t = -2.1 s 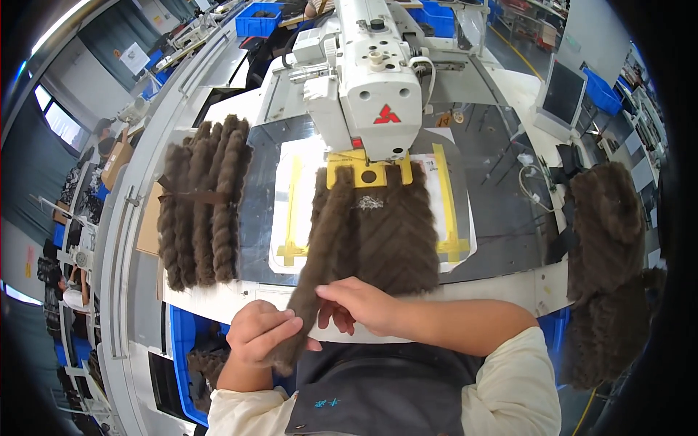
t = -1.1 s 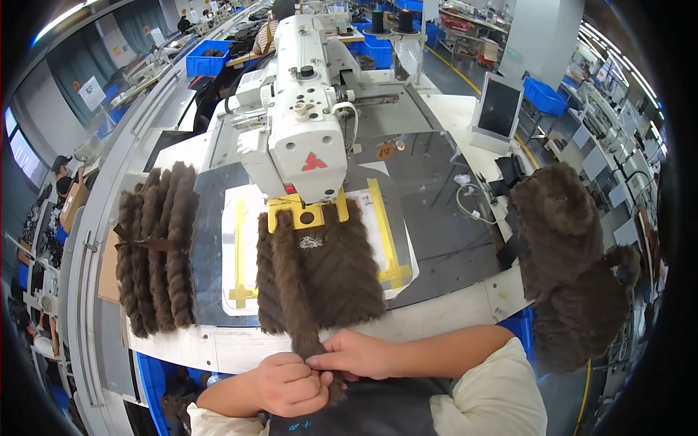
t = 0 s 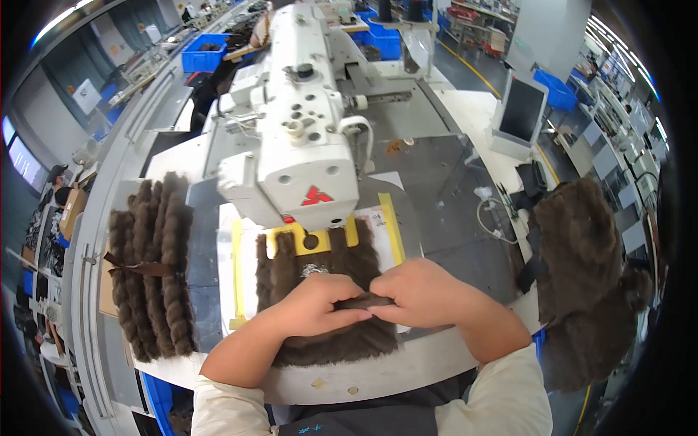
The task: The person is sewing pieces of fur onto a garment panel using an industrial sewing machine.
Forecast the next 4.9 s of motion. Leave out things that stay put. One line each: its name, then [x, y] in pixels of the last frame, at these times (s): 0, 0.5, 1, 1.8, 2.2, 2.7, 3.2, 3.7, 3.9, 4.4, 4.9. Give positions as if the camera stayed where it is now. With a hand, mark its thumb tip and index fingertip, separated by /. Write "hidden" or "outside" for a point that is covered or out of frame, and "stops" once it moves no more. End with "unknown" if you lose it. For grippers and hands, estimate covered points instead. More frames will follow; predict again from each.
brown fur strip: [286, 277] [336, 302] [344, 292] [332, 316] stops
left hand: [364, 317]/[356, 303] [343, 317]/[331, 306] [353, 301]/[341, 294] [326, 275]/[344, 258] [332, 272]/[339, 252] [331, 265]/[331, 257] stops
right hand: [377, 309]/[390, 299] [345, 313]/[347, 292] [356, 285]/[360, 279] [339, 239]/[337, 227] [348, 230]/[346, 220] [346, 223]/[344, 212] [355, 223]/[353, 216] [351, 222]/[350, 215] [354, 224]/[352, 216] [369, 249]/[352, 244] [368, 245]/[354, 242]

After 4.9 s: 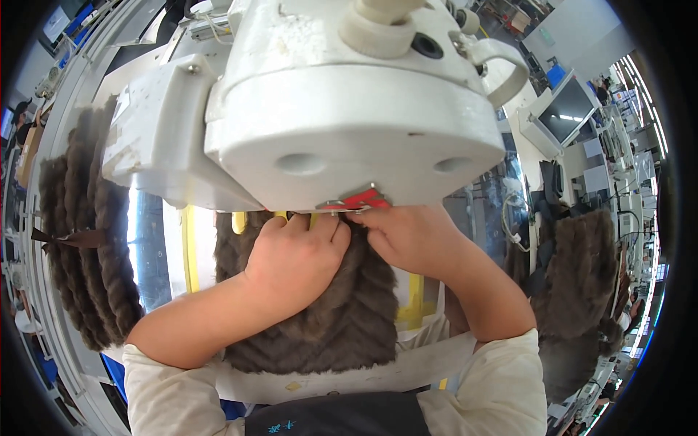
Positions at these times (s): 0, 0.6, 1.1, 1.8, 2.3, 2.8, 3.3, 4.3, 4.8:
brown fur strip: [321, 316] [323, 321] [339, 321] hidden hidden hidden [329, 290] [309, 322] [313, 325]
brown fur panel with logo: [313, 298] [313, 298] [313, 298] [313, 298] [310, 274] [300, 271] [300, 285] [303, 301] [305, 301]
left hand: [321, 249]/[326, 237] [320, 262]/[336, 230] [323, 272]/[342, 239] [331, 276]/[348, 239] [331, 254]/[346, 221] [317, 254]/[330, 215] [304, 253]/[318, 221] [299, 276]/[315, 249] [303, 278]/[325, 247]
right hand: [375, 227]/[357, 219] [376, 222]/[354, 213] [381, 218]/[353, 209] [393, 202]/[381, 192] [394, 190]/[387, 178] [387, 186]/[381, 171] [375, 234]/[349, 220] [365, 256]/[345, 245] [370, 256]/[359, 250]

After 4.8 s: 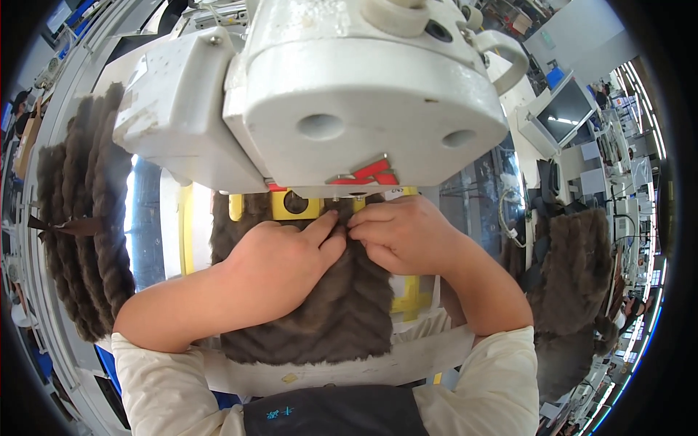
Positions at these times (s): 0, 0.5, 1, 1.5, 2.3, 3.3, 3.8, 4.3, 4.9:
brown fur strip: [312, 314] [301, 314] [369, 324] [406, 353] hidden hidden hidden hidden hidden
brown fur panel with logo: [306, 288] [305, 285] [356, 271] [358, 274] [577, 266] stops
left hand: [304, 264]/[327, 233] [305, 265]/[327, 233] [352, 308]/[342, 288] [332, 316]/[340, 312] [354, 321]/[374, 299] [313, 303]/[313, 278] [90, 356]/[93, 361] [148, 399]/[143, 395] [160, 398]/[152, 399]
right hand: [371, 244]/[360, 237] [368, 242]/[356, 235] [416, 240]/[407, 229] [414, 255]/[413, 245] [633, 258]/[638, 260] [455, 233]/[463, 218] [451, 222]/[452, 222] stops

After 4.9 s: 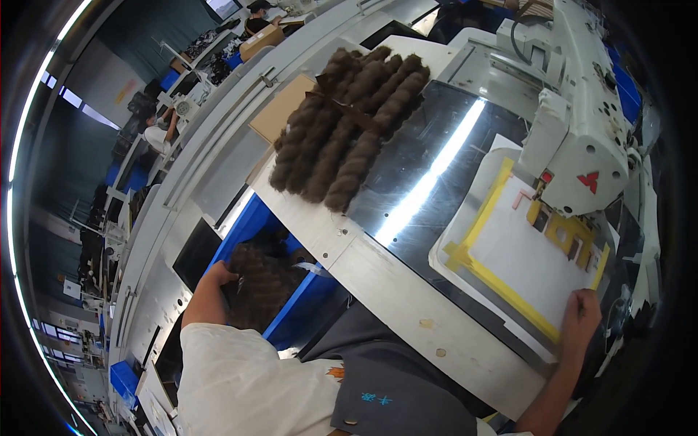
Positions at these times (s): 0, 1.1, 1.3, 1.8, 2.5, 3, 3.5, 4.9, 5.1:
brown fur panel with black straps: [260, 283] hidden hidden hidden [263, 250] [460, 314] [521, 353] [488, 336] [489, 333]
left hand: [238, 277]/[228, 273] [237, 269]/[235, 265] [241, 268]/[236, 265] [238, 267]/[233, 259] [232, 233]/[231, 227] [353, 272]/[347, 260] [534, 339]/[552, 310] [513, 265]/[527, 238] [507, 238]/[511, 212]
right hand: [576, 300]/[578, 300] [561, 299]/[563, 297] unknown

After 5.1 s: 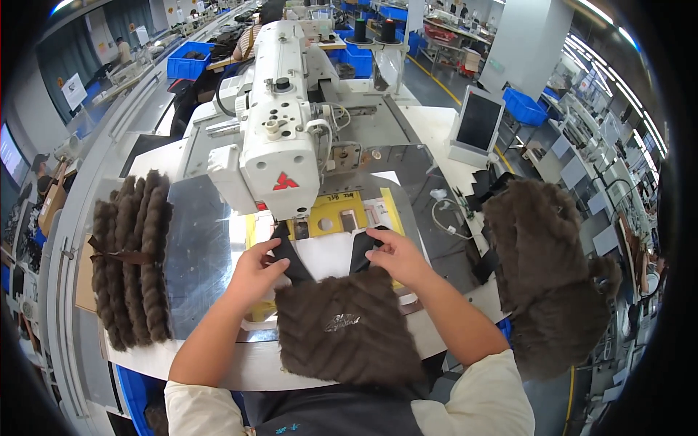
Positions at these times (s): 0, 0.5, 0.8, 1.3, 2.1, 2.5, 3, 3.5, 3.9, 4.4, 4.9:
brown fur panel with black straps: [347, 329] [347, 330] [346, 331] [344, 331] [346, 301] [349, 312] stops
left hand: [287, 263]/[279, 242] [276, 238]/[273, 224] [279, 230]/[275, 216] [269, 303]/[264, 282] [292, 268]/[293, 260] [296, 288]/[296, 265] [315, 283]/[299, 253] [330, 285]/[314, 248] [329, 286]/[310, 248] [335, 291]/[323, 253] [328, 282]/[311, 248]
right hand: [366, 258]/[366, 237] [376, 223]/[374, 214] [371, 218]/[366, 212] [393, 289]/[394, 269] [387, 252]/[392, 241] [387, 262]/[392, 253] stops

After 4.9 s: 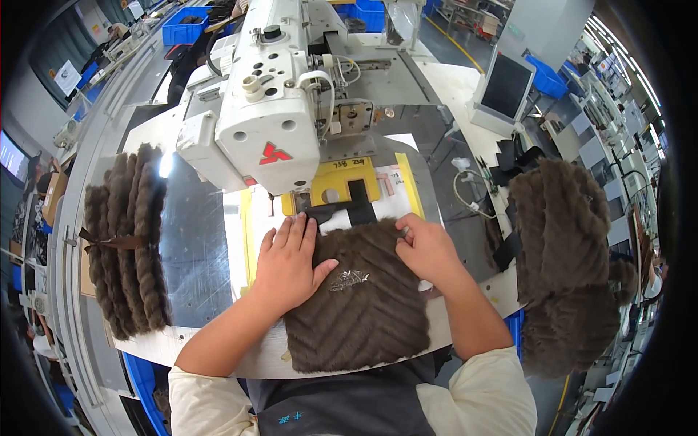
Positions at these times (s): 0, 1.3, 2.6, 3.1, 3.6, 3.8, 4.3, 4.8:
brown fur panel with black straps: [354, 294] [353, 286] [349, 292] [344, 261] stops
left hand: [332, 262]/[313, 222] [265, 184]/[263, 175] [289, 269]/[284, 243] [282, 234]/[276, 212] [277, 231]/[267, 214] [276, 236]/[272, 219] [278, 236]/[274, 227] [287, 235]/[280, 229]
right hand: [401, 242]/[402, 230] [404, 233]/[404, 221] [395, 256]/[401, 238] [387, 213]/[388, 193] [382, 212]/[387, 182] [380, 218]/[384, 191] [391, 218]/[388, 196] [396, 212]/[390, 191]

